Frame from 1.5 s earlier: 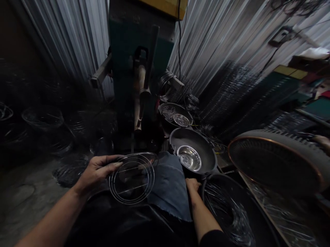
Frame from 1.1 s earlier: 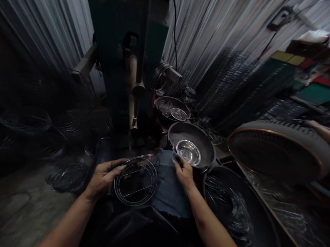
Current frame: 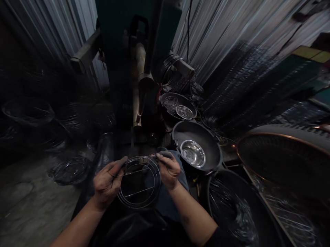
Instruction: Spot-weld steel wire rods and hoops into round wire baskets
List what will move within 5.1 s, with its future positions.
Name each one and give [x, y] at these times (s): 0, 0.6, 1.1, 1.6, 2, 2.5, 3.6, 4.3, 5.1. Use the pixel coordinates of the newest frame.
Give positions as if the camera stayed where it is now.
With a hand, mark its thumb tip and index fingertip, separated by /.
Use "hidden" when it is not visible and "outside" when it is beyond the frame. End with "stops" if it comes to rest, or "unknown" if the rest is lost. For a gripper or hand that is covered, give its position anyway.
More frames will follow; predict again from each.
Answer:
round wire basket with handles: [139, 182] [138, 179] [138, 178] [139, 174] [139, 179] [142, 183] [136, 196] [141, 200] [141, 176]
left hand: [123, 168]/[127, 158] [119, 162]/[126, 153] [120, 161]/[126, 152] [123, 146]/[128, 138] [127, 124]/[129, 122] [126, 120]/[130, 121] [126, 147]/[129, 149] [133, 150]/[133, 148] [122, 149]/[128, 138]
right hand: [158, 158]/[156, 156] [157, 154]/[154, 152] [156, 154]/[153, 150] [157, 141]/[151, 139] [153, 124]/[151, 124] [152, 121]/[149, 120] [156, 147]/[154, 148] [158, 149]/[157, 149] [162, 143]/[155, 141]

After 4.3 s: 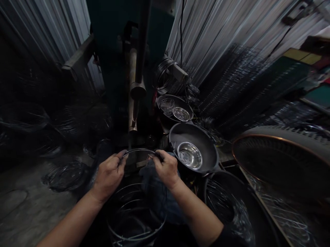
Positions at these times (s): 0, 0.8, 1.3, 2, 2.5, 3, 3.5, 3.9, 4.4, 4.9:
round wire basket with handles: [136, 208] [135, 184] [137, 183] [135, 185] [139, 189] [142, 188] [142, 186] [143, 185] [144, 182] [136, 178]
left hand: [127, 156]/[128, 154] [116, 156]/[121, 145] [118, 162]/[124, 153] [122, 129]/[124, 129] [121, 125]/[124, 127] [121, 125]/[122, 129] [120, 126]/[122, 128] [120, 127]/[122, 129] [120, 128]/[123, 128] [120, 128]/[123, 126]
right hand: [153, 155]/[152, 154] [156, 149]/[149, 148] [157, 156]/[153, 153] [147, 129]/[146, 129] [145, 125]/[144, 123] stops

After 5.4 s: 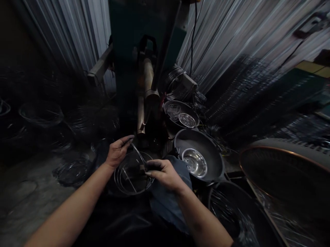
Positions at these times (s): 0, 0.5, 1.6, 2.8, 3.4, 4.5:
round wire basket with handles: [134, 172] [137, 173] [141, 191] [141, 184] [138, 192] [142, 184]
yellow and black pliers: hidden hidden hidden [199, 195] [205, 203] [169, 173]
left hand: [133, 140]/[133, 136] [134, 145]/[132, 137] [134, 183]/[133, 176] [127, 165]/[128, 164] [131, 163]/[130, 165] [133, 163]/[134, 167]
right hand: [146, 174]/[143, 167] [139, 181]/[139, 176] [188, 193]/[194, 187] [198, 197]/[200, 197] [214, 224]/[205, 212] [182, 180]/[180, 178]

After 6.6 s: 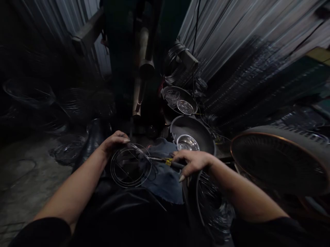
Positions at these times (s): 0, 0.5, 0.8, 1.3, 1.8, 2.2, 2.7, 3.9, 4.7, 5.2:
round wire basket with handles: [131, 165] [133, 170] [128, 174] [129, 176] [129, 177] [126, 177] [126, 177] [133, 178] [130, 178] [133, 170]
yellow and black pliers: [169, 162] [156, 177] [162, 181] [165, 194] [164, 221] [162, 233] [155, 228] [185, 202] hidden hidden
left hand: [128, 139]/[129, 141] [131, 155]/[131, 150] [151, 183]/[154, 176] [144, 196]/[149, 190] [145, 195]/[149, 190] [144, 196]/[148, 190] [142, 192]/[145, 189] [147, 204]/[152, 196] [140, 178]/[141, 169] [137, 161]/[138, 158]
right hand: [178, 182]/[173, 171] [159, 194]/[160, 189] [164, 197]/[163, 192] [168, 215]/[165, 205] [167, 244]/[165, 233] outside/[159, 246] [153, 238]/[153, 232] [170, 219]/[175, 211] unknown

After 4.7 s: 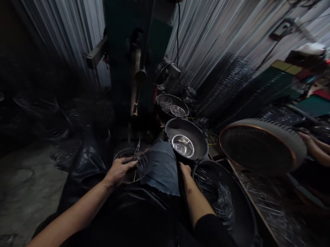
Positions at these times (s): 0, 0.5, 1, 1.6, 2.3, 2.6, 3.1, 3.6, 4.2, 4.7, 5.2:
round wire basket with handles: [130, 164] [132, 159] [128, 154] [129, 152] [131, 150] [131, 151] [132, 151] [135, 151] [135, 159] [131, 162] [129, 165]
left hand: [139, 161]/[139, 159] [136, 151]/[137, 150] [142, 156]/[142, 152] [117, 137]/[118, 128] [118, 137]/[118, 130] [118, 135]/[119, 133] [119, 136]/[119, 140] [128, 142]/[125, 139] [134, 165]/[135, 162] [129, 175]/[132, 169] [126, 175]/[128, 176]

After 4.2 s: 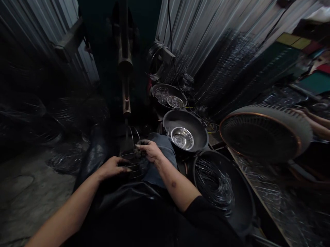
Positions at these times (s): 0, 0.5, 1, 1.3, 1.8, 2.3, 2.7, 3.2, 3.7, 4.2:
round wire basket with handles: [132, 162] [128, 165] [126, 168] [126, 168] [127, 167] [130, 169] [128, 175] [125, 174] [126, 177] [126, 178]
left hand: [131, 169]/[133, 164] [128, 178]/[130, 171] [124, 178]/[127, 178] [125, 178]/[127, 178] [119, 170]/[120, 157] [112, 160]/[116, 163] [119, 161]/[121, 163] [116, 170]/[115, 160] [125, 168]/[126, 160] [124, 169]/[122, 159]
right hand: [135, 146]/[138, 145] [129, 145]/[136, 150] [128, 147]/[136, 151] [128, 148]/[136, 151] [146, 153]/[144, 141] [145, 150]/[145, 142] [130, 165]/[131, 159] [129, 170]/[129, 160] [127, 174]/[128, 168] [127, 178]/[126, 172]

